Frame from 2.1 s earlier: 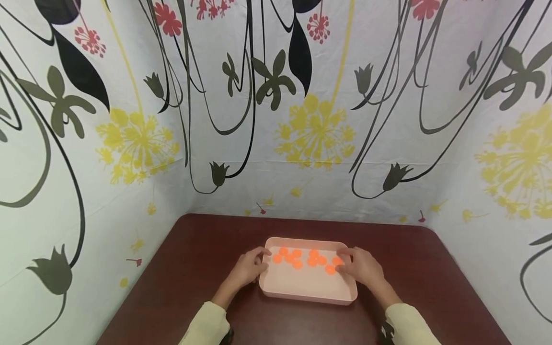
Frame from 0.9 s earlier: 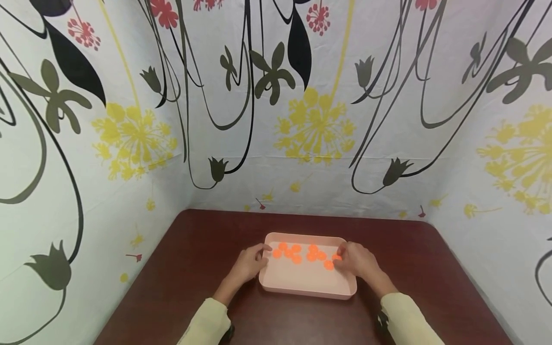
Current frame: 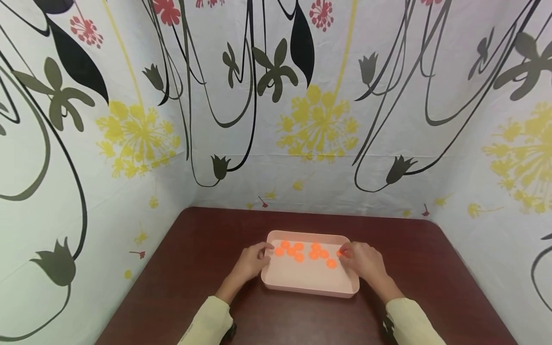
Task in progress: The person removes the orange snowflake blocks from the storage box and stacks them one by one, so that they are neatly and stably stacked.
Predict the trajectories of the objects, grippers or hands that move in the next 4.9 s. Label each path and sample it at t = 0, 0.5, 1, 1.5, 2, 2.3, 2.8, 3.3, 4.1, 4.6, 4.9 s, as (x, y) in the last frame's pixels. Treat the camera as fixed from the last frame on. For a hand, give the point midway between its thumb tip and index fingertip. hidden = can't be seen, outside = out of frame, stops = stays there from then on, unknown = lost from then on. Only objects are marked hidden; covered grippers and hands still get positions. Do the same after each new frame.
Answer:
orange snowflake block: (341, 254) (340, 253) (340, 252) (338, 254) (340, 257) (343, 258) (344, 256) (349, 253) (369, 251) (368, 255) (367, 256)
right hand: (346, 256) (345, 255) (344, 256) (343, 257) (346, 261) (347, 262) (348, 260) (352, 256) (375, 254) (374, 259) (370, 257)

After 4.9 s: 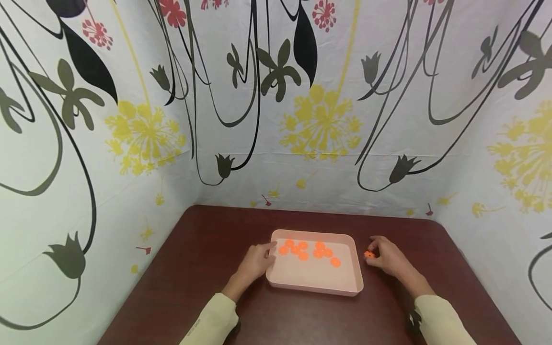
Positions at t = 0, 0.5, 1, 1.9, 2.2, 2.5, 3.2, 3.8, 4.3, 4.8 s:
right hand: (373, 256) (359, 244) (345, 257) (340, 263) (340, 264) (339, 263) (341, 264) (344, 265) (346, 267) (351, 268)

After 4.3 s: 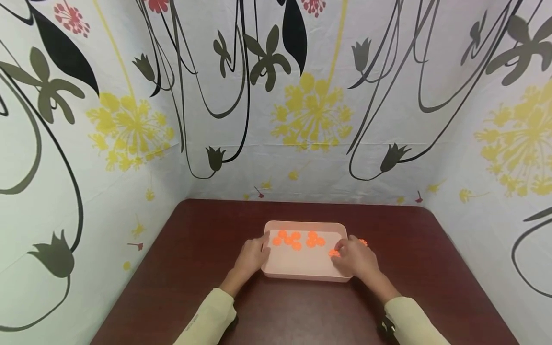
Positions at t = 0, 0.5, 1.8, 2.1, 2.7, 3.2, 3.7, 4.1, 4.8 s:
orange snowflake block: (334, 253) (338, 253) (363, 242) stops
right hand: (339, 255) (344, 256) (368, 244) (369, 244) (369, 245) (358, 232) (329, 230) (330, 231) (326, 239)

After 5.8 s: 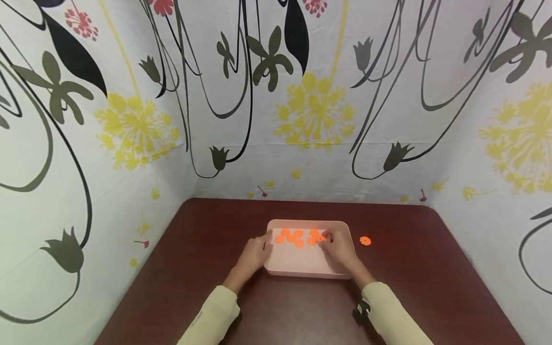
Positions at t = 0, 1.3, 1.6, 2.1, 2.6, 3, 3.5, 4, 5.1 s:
orange snowflake block: (321, 238) (367, 235) (367, 239) stops
right hand: (326, 239) (373, 237) (373, 240) (372, 241) (372, 241) (361, 234) (319, 239) (318, 243) (319, 245)

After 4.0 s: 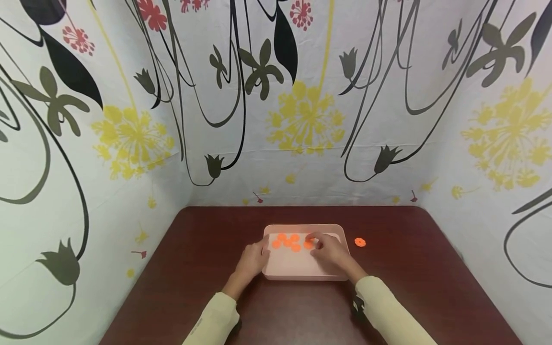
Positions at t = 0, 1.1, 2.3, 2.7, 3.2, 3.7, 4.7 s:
orange snowflake block: (308, 245) (310, 247) (324, 242) (350, 234) (361, 240) (360, 240) hidden
right hand: (314, 246) (315, 248) (329, 245) (355, 238) (368, 243) (367, 243) (348, 233)

